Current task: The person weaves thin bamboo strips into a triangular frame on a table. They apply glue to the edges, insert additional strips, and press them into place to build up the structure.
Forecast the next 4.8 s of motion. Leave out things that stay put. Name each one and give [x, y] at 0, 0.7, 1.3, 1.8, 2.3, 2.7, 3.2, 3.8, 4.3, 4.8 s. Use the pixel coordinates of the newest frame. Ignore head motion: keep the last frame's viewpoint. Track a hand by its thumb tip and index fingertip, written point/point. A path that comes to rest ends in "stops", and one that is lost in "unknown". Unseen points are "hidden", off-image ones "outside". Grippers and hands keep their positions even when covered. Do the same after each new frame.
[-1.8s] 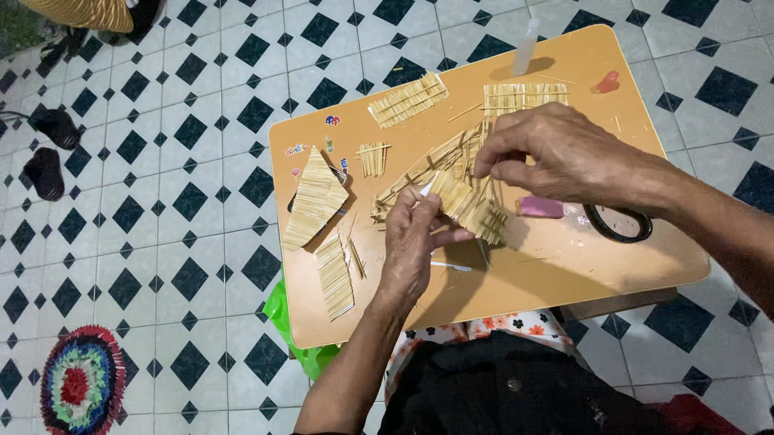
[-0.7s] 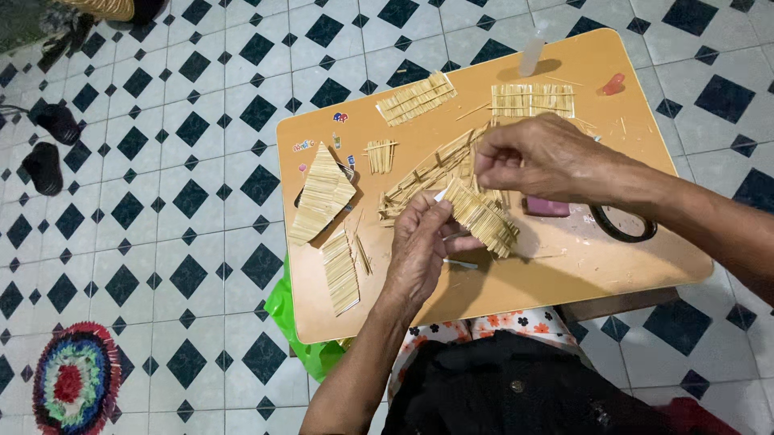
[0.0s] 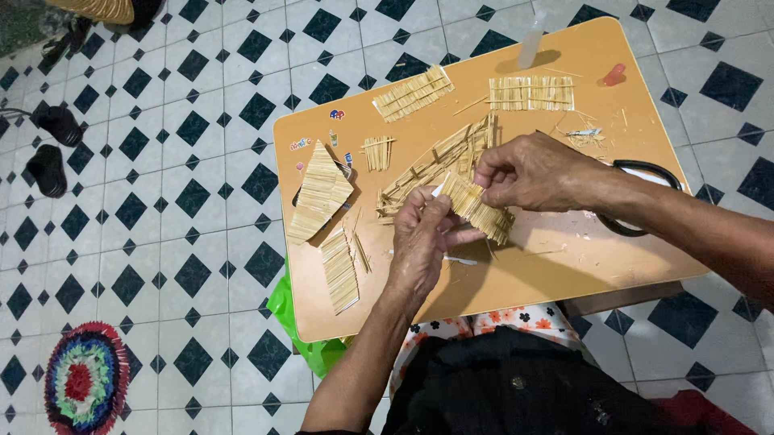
rectangular bamboo slat panel: [476, 208] [474, 187] [485, 186] [517, 202] [520, 180] [515, 167] [510, 157] [506, 158] [497, 156] [496, 156]
left hand: [444, 200]/[441, 201] [435, 184]/[435, 185] [444, 202]/[442, 199] [491, 238]/[478, 242] [505, 221]/[501, 224] [508, 211]/[507, 218] [522, 197]/[520, 208] [507, 200]/[506, 206] [505, 197]/[499, 204] [504, 197]/[495, 203]
right hand: [490, 200]/[485, 195] [522, 193]/[512, 196] [530, 169]/[527, 173] [541, 162]/[540, 171] [534, 139]/[539, 146] [522, 126]/[522, 130] [512, 122]/[508, 124] [506, 124]/[507, 122] [501, 120]/[495, 124] [504, 115]/[498, 118]

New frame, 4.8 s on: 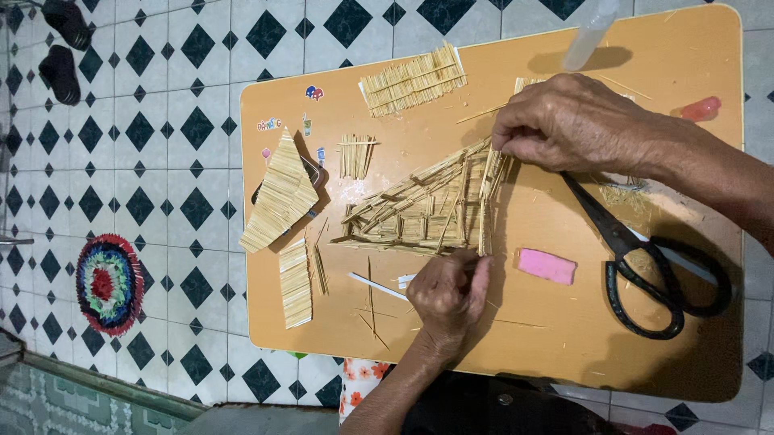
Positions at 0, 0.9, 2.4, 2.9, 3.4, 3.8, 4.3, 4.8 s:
left hand: [485, 253]/[472, 259] [487, 251]/[472, 243] [482, 259]/[471, 251] [481, 262]/[473, 251] [481, 268]/[472, 255] [478, 270]/[470, 268] [481, 285]/[479, 293] [486, 315]/[493, 290]
right hand: [512, 144]/[503, 146] [509, 147]/[501, 145] [507, 163]/[505, 141] [514, 160]/[509, 137] [516, 177]/[517, 155] [526, 192]/[527, 170] [526, 222]/[533, 226] [532, 215]/[530, 223]

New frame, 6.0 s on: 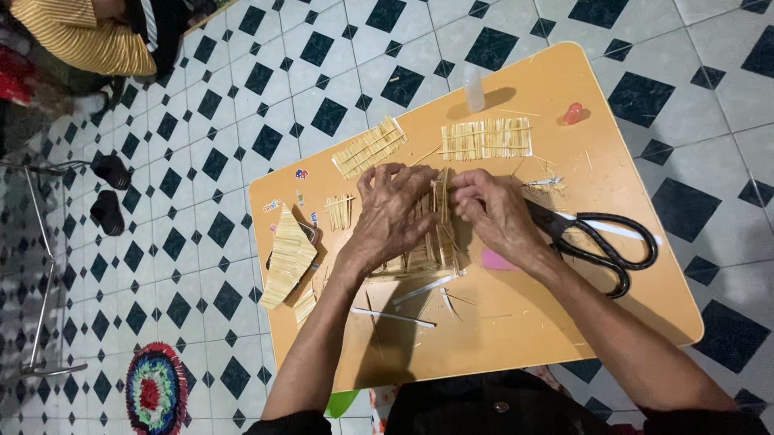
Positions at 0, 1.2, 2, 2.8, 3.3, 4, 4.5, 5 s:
left hand: [436, 219]/[439, 172] [433, 218]/[435, 178] [436, 213]/[436, 174] [435, 213]/[436, 175] [436, 216]/[436, 177] [433, 214]/[434, 177] [430, 211]/[435, 174] [425, 205]/[442, 189]
right hand: [466, 200]/[455, 181] [457, 200]/[451, 180] [456, 197]/[451, 179] [454, 195]/[454, 179] [448, 201]/[448, 199] stops

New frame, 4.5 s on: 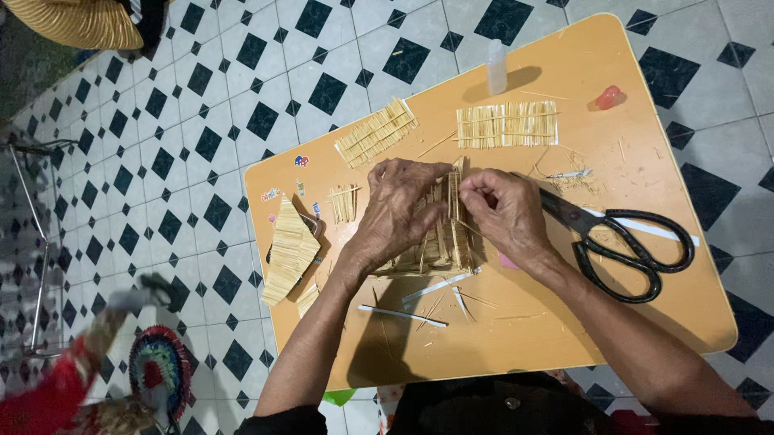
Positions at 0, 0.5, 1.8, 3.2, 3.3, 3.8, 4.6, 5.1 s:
left hand: [444, 207]/[451, 167] [438, 201]/[459, 184] [430, 196]/[458, 186] stops
right hand: [467, 191]/[465, 188] [465, 195]/[464, 191] [476, 219]/[467, 214] [471, 218]/[465, 210] stops

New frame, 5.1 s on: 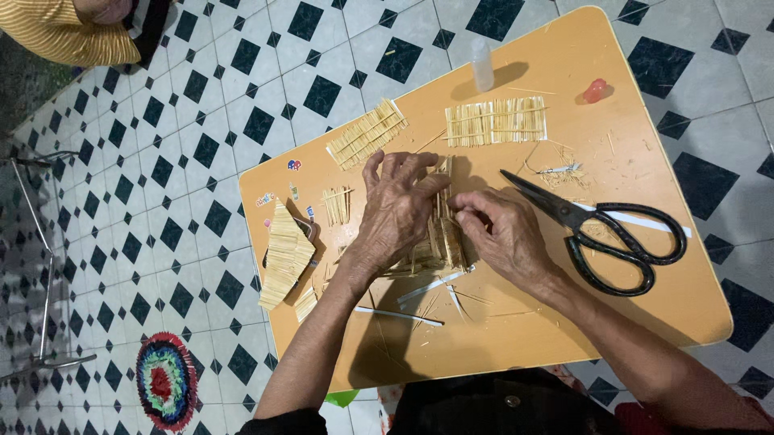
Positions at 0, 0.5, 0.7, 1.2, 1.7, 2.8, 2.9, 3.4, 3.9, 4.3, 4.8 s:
thin bamboo stick: [457, 216] [457, 221] [457, 222] [458, 222] [459, 221] [459, 227] [459, 229] [492, 212] [503, 248] [506, 272] [498, 275]
left hand: [420, 195]/[451, 184] [427, 193]/[439, 177] [427, 191]/[438, 180] [422, 199]/[450, 190] [427, 197]/[452, 194] [405, 209]/[426, 201] [404, 214]/[423, 205] [402, 257]/[421, 248] [455, 283]/[453, 254] [478, 289]/[474, 274] [472, 291]/[472, 297]
right hand: [462, 211]/[453, 202] [462, 211]/[453, 202] [464, 208]/[455, 199] [463, 207]/[457, 204] [464, 206]/[458, 204] [464, 209]/[456, 204] [466, 206]/[457, 203] [506, 204]/[491, 205] [538, 234]/[510, 244] [535, 252]/[511, 265] [530, 247]/[504, 258]

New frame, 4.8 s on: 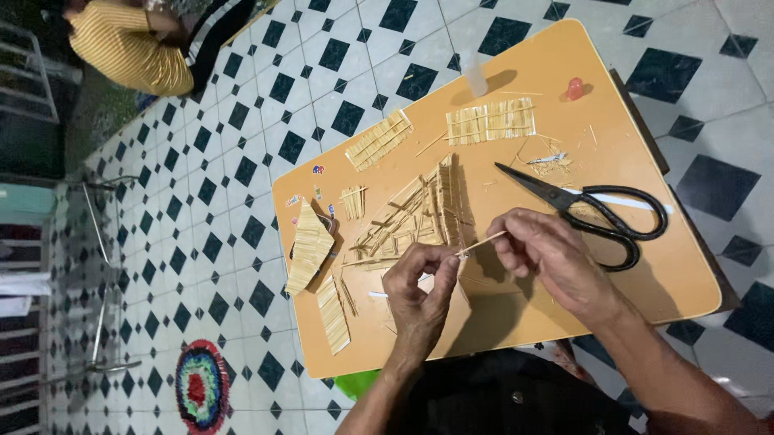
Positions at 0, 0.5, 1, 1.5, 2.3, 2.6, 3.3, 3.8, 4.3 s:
thin bamboo stick: [481, 243] [470, 229] [457, 206] [453, 182] [446, 185] [446, 185] stops
left hand: [455, 252]/[456, 258] [451, 248]/[452, 255] [449, 244]/[440, 241] [407, 198]/[410, 197] [434, 199]/[428, 194] [437, 199]/[428, 195] stops
right hand: [510, 219]/[491, 232] [488, 215]/[485, 212] [467, 180]/[469, 185] [465, 158]/[464, 164] [451, 162]/[449, 166] [447, 161]/[447, 164] [443, 165]/[443, 167] [447, 168]/[447, 168] [448, 174]/[448, 172]

